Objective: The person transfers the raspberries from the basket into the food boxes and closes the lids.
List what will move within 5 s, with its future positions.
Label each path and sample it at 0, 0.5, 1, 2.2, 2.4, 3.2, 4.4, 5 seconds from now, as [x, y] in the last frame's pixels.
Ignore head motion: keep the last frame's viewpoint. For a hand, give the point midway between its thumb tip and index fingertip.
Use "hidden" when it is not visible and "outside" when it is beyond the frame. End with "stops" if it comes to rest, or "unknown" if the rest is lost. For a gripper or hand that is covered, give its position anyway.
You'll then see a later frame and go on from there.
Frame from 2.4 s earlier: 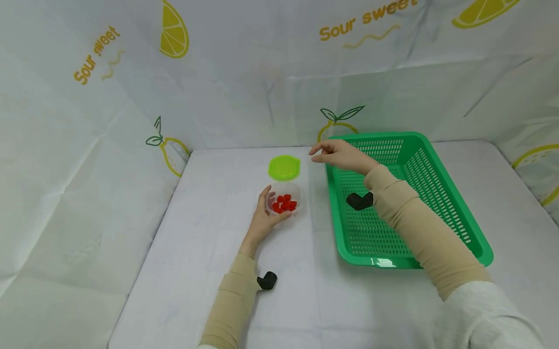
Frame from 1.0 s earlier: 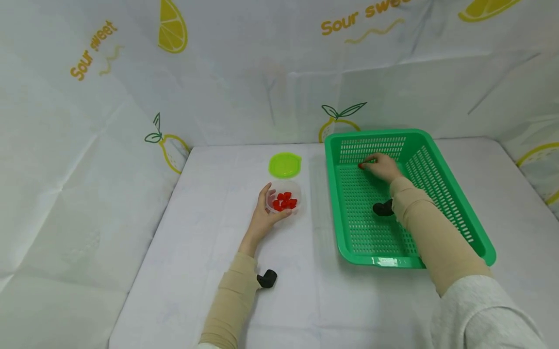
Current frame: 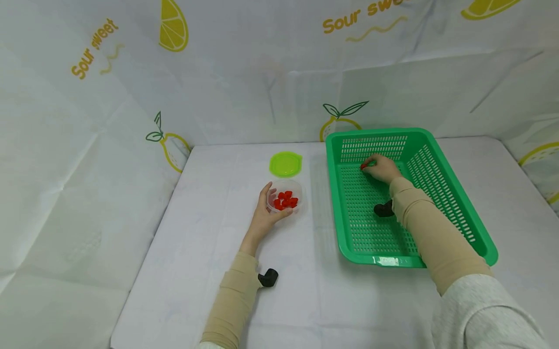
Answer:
red raspberry: [363, 166] [362, 164] [356, 155] [294, 160] [288, 165] [292, 186] hidden hidden
left hand: [288, 196] [288, 196] [288, 196] [288, 195] [288, 196] [287, 196] [281, 194] [269, 179]
right hand: [370, 167] [369, 164] [364, 154] [302, 159] [295, 164] [299, 186] [298, 186] [299, 155]

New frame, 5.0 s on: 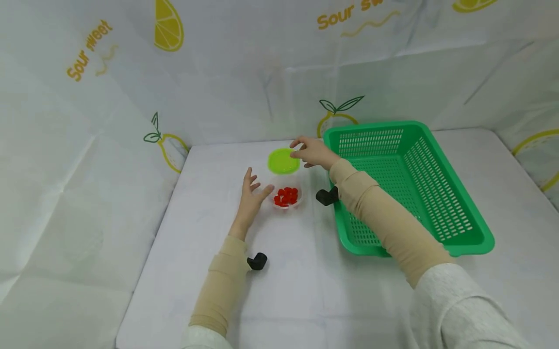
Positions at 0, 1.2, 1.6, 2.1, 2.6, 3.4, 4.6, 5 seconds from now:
lime green round lid: [284, 161] [284, 161] [283, 161] [281, 161] [279, 156] [281, 159] [284, 189] [284, 188]
left hand: [268, 176] [271, 161] [272, 163] [273, 167] [271, 160] [272, 163] [277, 193] [276, 193]
right hand: [297, 151] [302, 157] [300, 163] [302, 161] [301, 156] [302, 156] [301, 185] [299, 186]

